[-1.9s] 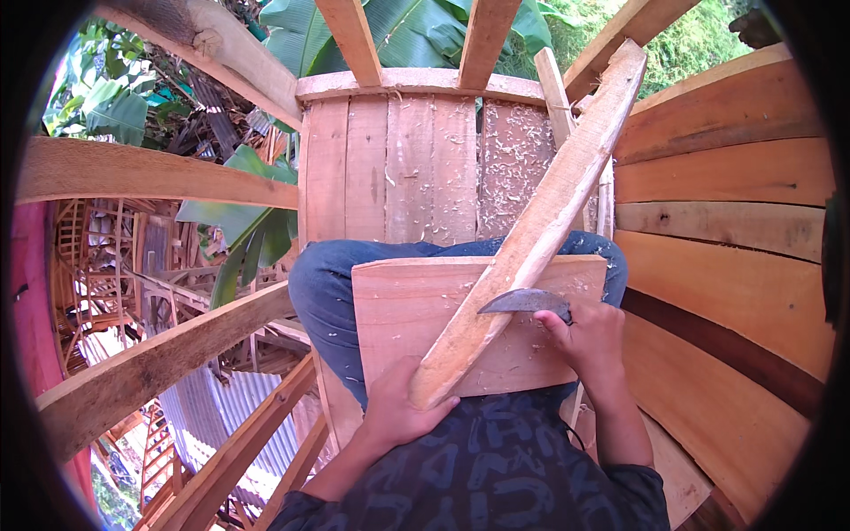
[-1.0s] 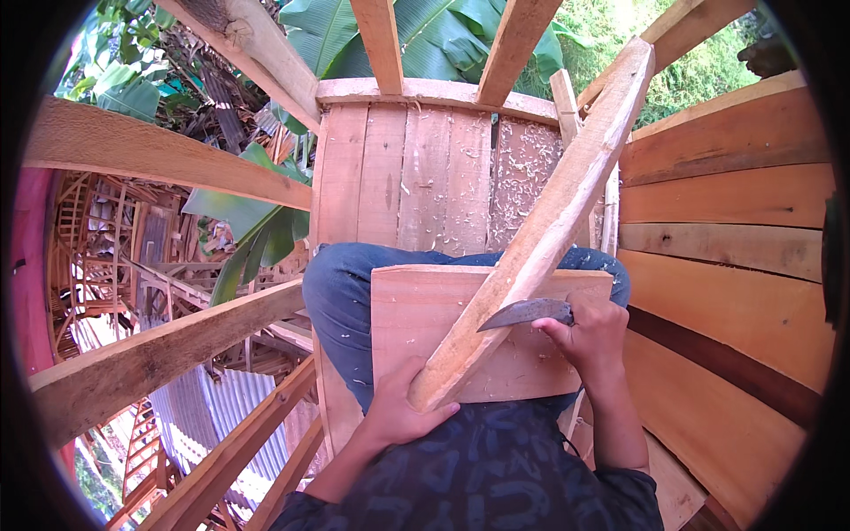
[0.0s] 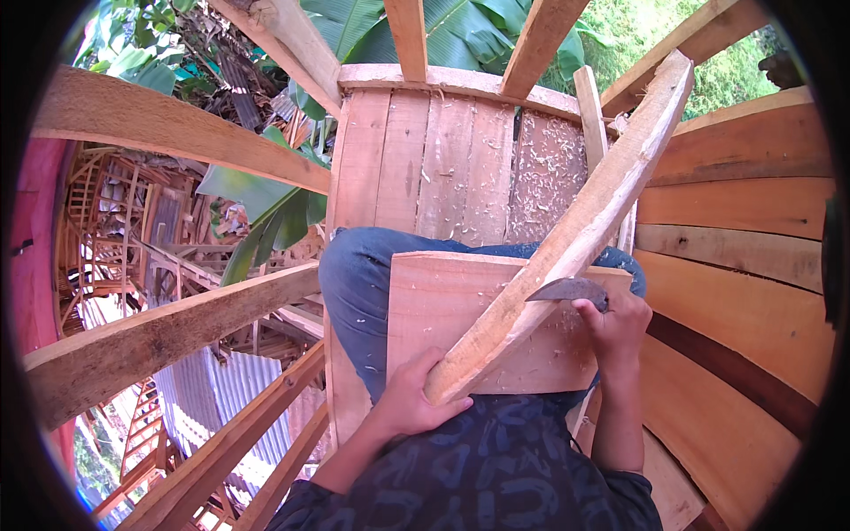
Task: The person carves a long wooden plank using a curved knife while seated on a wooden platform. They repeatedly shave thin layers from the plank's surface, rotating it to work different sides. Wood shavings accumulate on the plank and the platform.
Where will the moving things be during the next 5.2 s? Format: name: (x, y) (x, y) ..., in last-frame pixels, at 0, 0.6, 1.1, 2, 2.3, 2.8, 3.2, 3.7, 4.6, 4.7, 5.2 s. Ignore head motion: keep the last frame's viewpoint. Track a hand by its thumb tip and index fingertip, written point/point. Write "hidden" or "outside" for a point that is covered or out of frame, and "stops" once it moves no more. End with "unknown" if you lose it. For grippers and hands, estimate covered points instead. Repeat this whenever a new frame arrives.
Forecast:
long wooden plank: (575, 240) (549, 221) (569, 228) (573, 243) (569, 243) (577, 252) (578, 251) (579, 244) (564, 250) stops
curved knife: (578, 289) (518, 325) (556, 315) (587, 269) (582, 273) (584, 281) (551, 320) (579, 297) (603, 259) (529, 330) (566, 285)
left hand: (470, 400)/(452, 363) (460, 401)/(447, 359) (470, 398)/(453, 361) (477, 393)/(455, 360) (475, 392)/(453, 359) (477, 392)/(456, 358) (476, 394)/(456, 359) (462, 403)/(444, 372) (453, 391)/(425, 368) stops
right hand: (564, 302)/(604, 304) (516, 335)/(557, 336) (560, 320)/(591, 327) (578, 293)/(605, 311) (581, 293)/(597, 309) (587, 298)/(610, 320) (570, 318)/(591, 334) (566, 321)/(585, 325) (582, 297)/(596, 314) (550, 330)/(575, 338) (561, 313)/(583, 326)

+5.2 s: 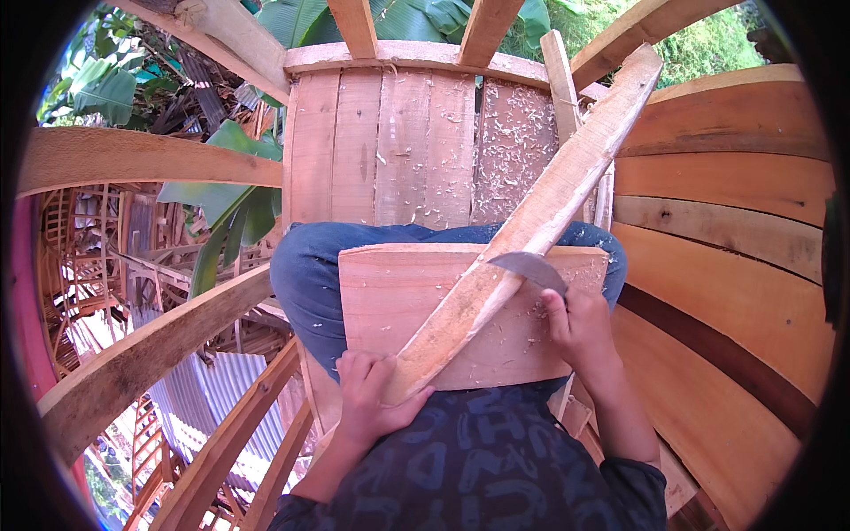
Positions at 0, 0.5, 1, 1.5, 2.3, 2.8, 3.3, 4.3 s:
curved knife: (538, 269) (541, 262) (515, 300) (491, 317) (538, 269) (546, 258) (573, 255) (545, 281)
right hand: (534, 302)/(559, 312) (530, 297)/(552, 310) (523, 311)/(548, 319) (507, 324)/(534, 327) (530, 303)/(554, 315) (542, 290)/(565, 306) (587, 266)/(595, 284) (549, 293)/(599, 305)

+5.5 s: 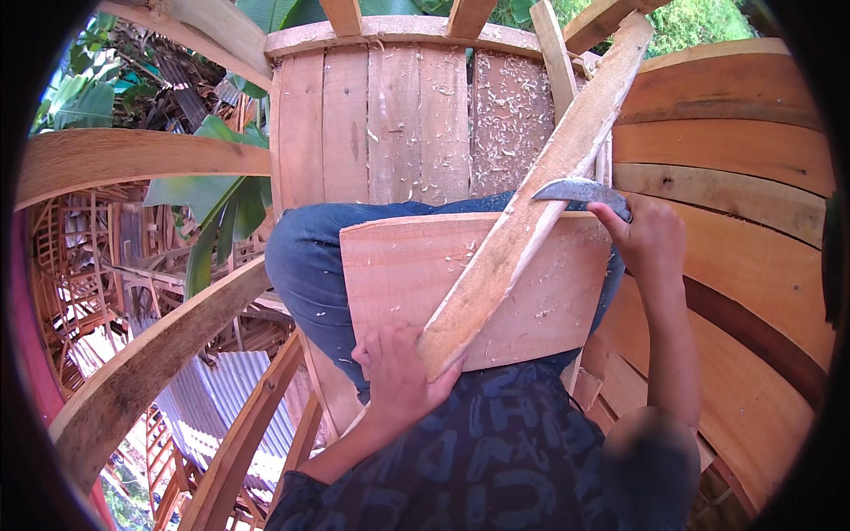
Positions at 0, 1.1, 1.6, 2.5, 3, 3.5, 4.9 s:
long wooden plank: (539, 202) (541, 193) (555, 198) (561, 208) (556, 201) (554, 198) (558, 194)
curved knife: (590, 192) (578, 184) (555, 235) (621, 190) (603, 199) (529, 273) (545, 245)
right hand: (587, 206)/(630, 224) (574, 216)/(609, 230) (565, 251)/(606, 260) (618, 225)/(638, 247) (589, 241)/(609, 256) (570, 251)/(593, 260) (578, 234)/(597, 250)

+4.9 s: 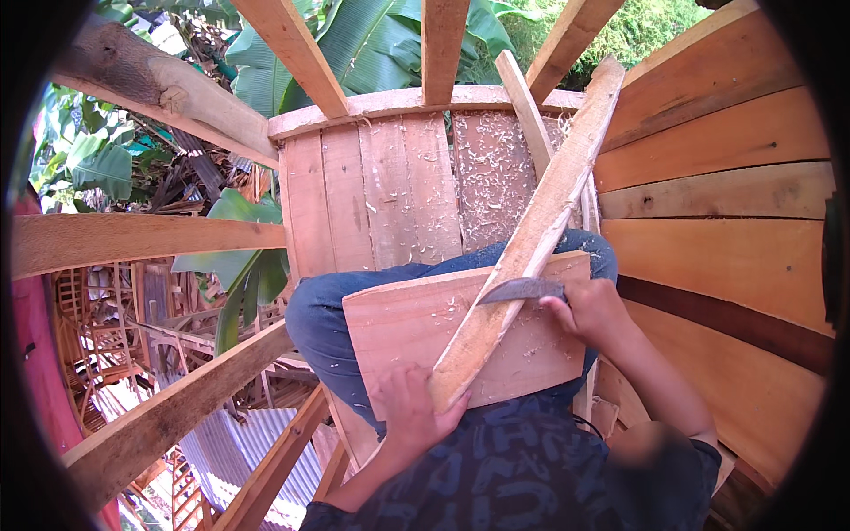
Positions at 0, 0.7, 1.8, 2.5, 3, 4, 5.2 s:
long wooden plank: (535, 239) (540, 244) (545, 255) (542, 254) (550, 261) (551, 255) (530, 238)
curved knife: (529, 288) (630, 185) (548, 308) (580, 240) (544, 320) (646, 226) (546, 294)
right hand: (556, 274)/(581, 284) (616, 223)/(618, 253) (557, 320)/(597, 318) (572, 288)/(600, 292) (572, 295)/(602, 301) (639, 240)/(649, 278) (560, 339)/(559, 322)

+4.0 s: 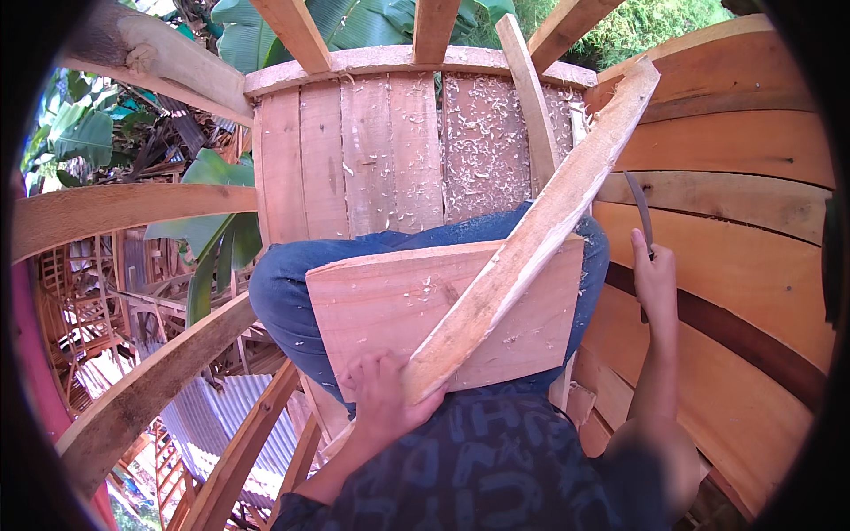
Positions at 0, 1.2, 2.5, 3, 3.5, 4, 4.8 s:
long wooden plank: (541, 235) (519, 214) (534, 240) (538, 232) (527, 227) stops
curved knife: (644, 216) (534, 279) (557, 260) (550, 272) (563, 242) (519, 284) (520, 289)
right hand: (636, 230)/(641, 271) (546, 329)/(546, 310) (563, 275)/(596, 281) (576, 277)/(601, 289) (574, 245)/(605, 261) (531, 297)/(567, 301) (536, 308)/(571, 316)

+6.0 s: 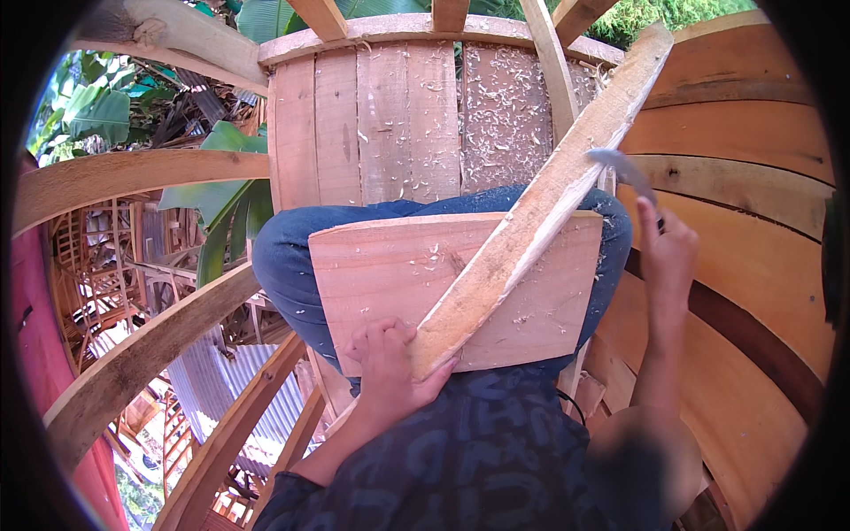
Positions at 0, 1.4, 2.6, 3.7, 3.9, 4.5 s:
long wooden plank: (549, 207) (540, 200) (531, 193) (545, 200) (546, 199) (545, 206)
curved knife: (632, 177) (564, 233) (599, 214) (584, 210) (587, 206) (545, 256)
left hand: (446, 364)/(410, 334) (445, 362)/(413, 332) (430, 363)/(409, 332) (446, 361)/(418, 324) stops
right hand: (632, 209)/(655, 240) (570, 252)/(605, 267) (605, 246)/(630, 278) (584, 222)/(627, 238) (583, 219)/(627, 233) (554, 268)/(600, 282)

